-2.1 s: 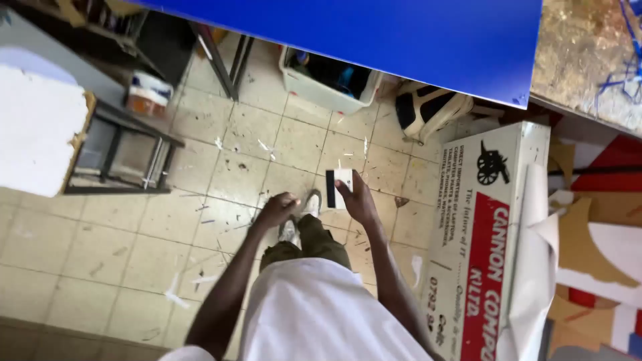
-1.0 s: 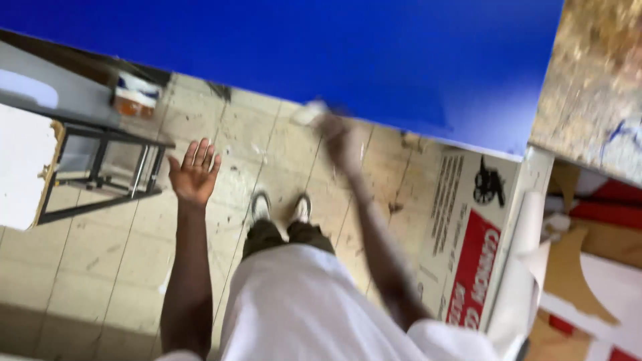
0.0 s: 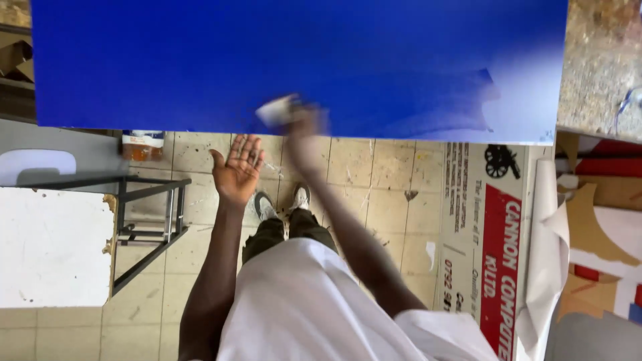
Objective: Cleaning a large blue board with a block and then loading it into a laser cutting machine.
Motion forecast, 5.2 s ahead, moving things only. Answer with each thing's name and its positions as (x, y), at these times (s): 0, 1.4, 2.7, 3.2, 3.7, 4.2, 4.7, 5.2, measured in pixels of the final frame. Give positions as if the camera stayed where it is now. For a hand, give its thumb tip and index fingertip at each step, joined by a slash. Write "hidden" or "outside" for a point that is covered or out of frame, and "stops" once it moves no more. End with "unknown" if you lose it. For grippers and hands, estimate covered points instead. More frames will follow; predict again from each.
white squeegee block with black felt edge: (278, 110) (568, 173) (337, 100) (583, 170) (590, 174) (504, 100) (552, 77) (472, 69)
left hand: (210, 143)/(239, 129) (377, 137)/(390, 140) (370, 143)/(381, 147) (403, 136)/(408, 137) (403, 143)/(409, 147) (390, 140)/(395, 142) (420, 161)/(416, 156) (461, 24)/(489, 18)
right hand: (322, 121)/(328, 112) (552, 161)/(559, 167) (337, 111)/(343, 102) (573, 170)/(574, 181) (577, 178)/(578, 187) (507, 106)/(517, 100) (546, 76)/(550, 80) (475, 68)/(473, 69)

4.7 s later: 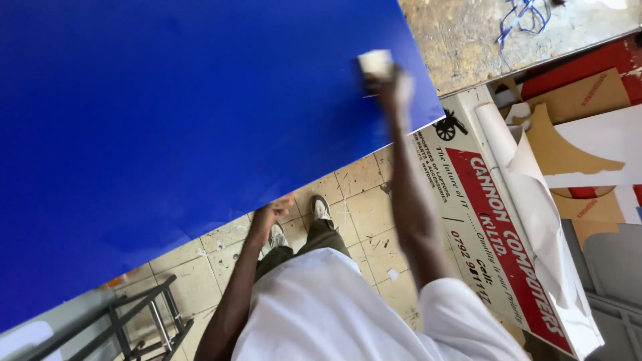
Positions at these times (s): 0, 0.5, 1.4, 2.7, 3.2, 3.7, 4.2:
white squeegee block with black felt edge: (374, 70) (265, 120) (432, 117) (519, 117) (483, 109) (459, 112) (426, 121)
left hand: (290, 205)/(294, 196) (157, 136)/(208, 100) (401, 141)/(426, 123) (463, 153)/(491, 150) (445, 170)/(465, 166) (423, 166)/(440, 160) (407, 166)/(423, 167)
right hand: (367, 73)/(376, 72) (262, 120)/(270, 118) (435, 125)/(442, 115) (523, 122)/(526, 130) (486, 118)/(488, 112) (466, 118)/(467, 122) (441, 115)/(439, 109)

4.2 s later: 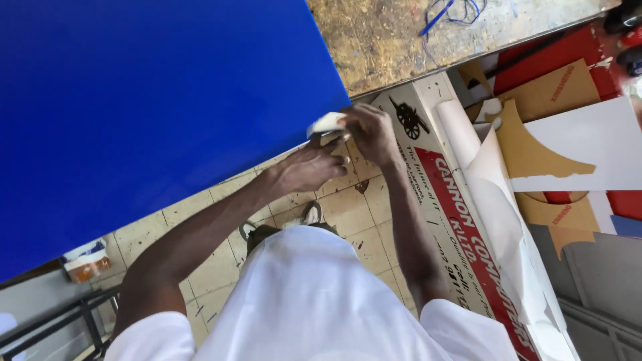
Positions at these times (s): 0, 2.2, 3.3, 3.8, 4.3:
white squeegee block with black felt edge: (328, 126) (210, 152) (24, 250) outside outside
left hand: (328, 172)/(347, 174) (35, 177)/(35, 160) outside outside outside
right hand: (347, 120)/(338, 113) (225, 146)/(228, 141) (78, 254)/(75, 251) (7, 291)/(2, 286) (39, 210)/(44, 206)

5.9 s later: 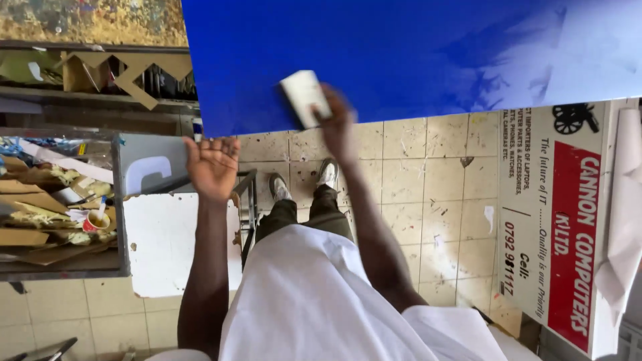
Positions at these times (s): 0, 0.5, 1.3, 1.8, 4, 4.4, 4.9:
white squeegee block with black felt edge: (303, 98) (478, 74) (315, 102) (454, 37) (246, 87) (444, 29) (315, 32)
left hand: (187, 140)/(209, 128) (254, 141)/(274, 139) (243, 141)/(269, 136) (176, 137)/(203, 118) (219, 130)/(232, 141) (164, 125)/(204, 108) (154, 78)/(207, 67)
right hand: (310, 109)/(317, 91) (470, 76)/(496, 60) (338, 118)/(332, 107) (448, 52)/(460, 48) (247, 104)/(260, 86) (449, 40)/(456, 20) (319, 39)/(318, 49)

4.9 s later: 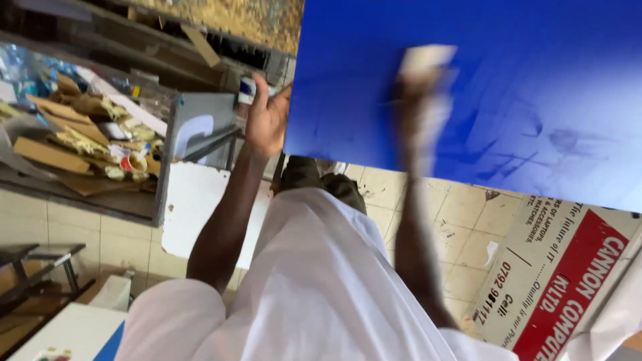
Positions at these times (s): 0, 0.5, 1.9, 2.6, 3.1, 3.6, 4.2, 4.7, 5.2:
white squeegee block with black felt edge: (425, 64) (294, 106) (582, 106) (472, 57) outside outside outside outside outside
left hand: (256, 77)/(310, 78) (251, 88)/(308, 76) outside outside outside outside outside outside outside
right hand: (427, 73)/(420, 81) (289, 120)/(310, 98) (561, 126)/(560, 123) (470, 61)/(499, 60) (317, 21)/outside (309, 19)/outside outside outside outside

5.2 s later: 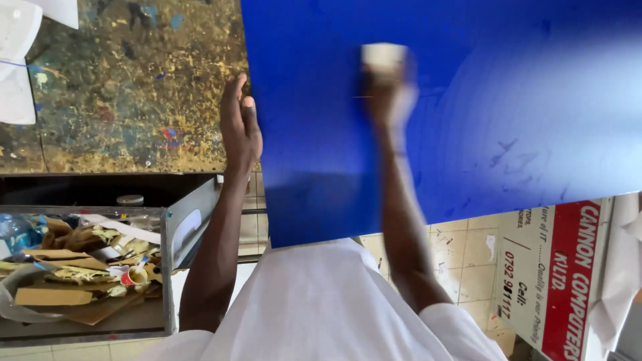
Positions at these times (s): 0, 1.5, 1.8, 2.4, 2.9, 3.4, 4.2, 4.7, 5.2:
white squeegee block with black felt edge: (383, 61) (269, 100) (353, 100) (453, 157) (487, 160) (554, 110) outside (585, 97) (618, 101)
left hand: (250, 98)/(244, 73) (247, 106)/(241, 76) (285, 140)/(282, 110) (469, 188)/(458, 157) (507, 187)/(493, 163) (477, 108)/(470, 97) (510, 115)/(504, 96) (501, 101)/(477, 82) (561, 111)/(571, 89)
right hand: (379, 68)/(384, 60) (280, 120)/(282, 104) (349, 115)/(384, 91) (464, 168)/(476, 158) (479, 175)/(501, 164) (544, 114)/(567, 110) (633, 172)/outside (570, 106)/(594, 101) (618, 101)/(638, 87)

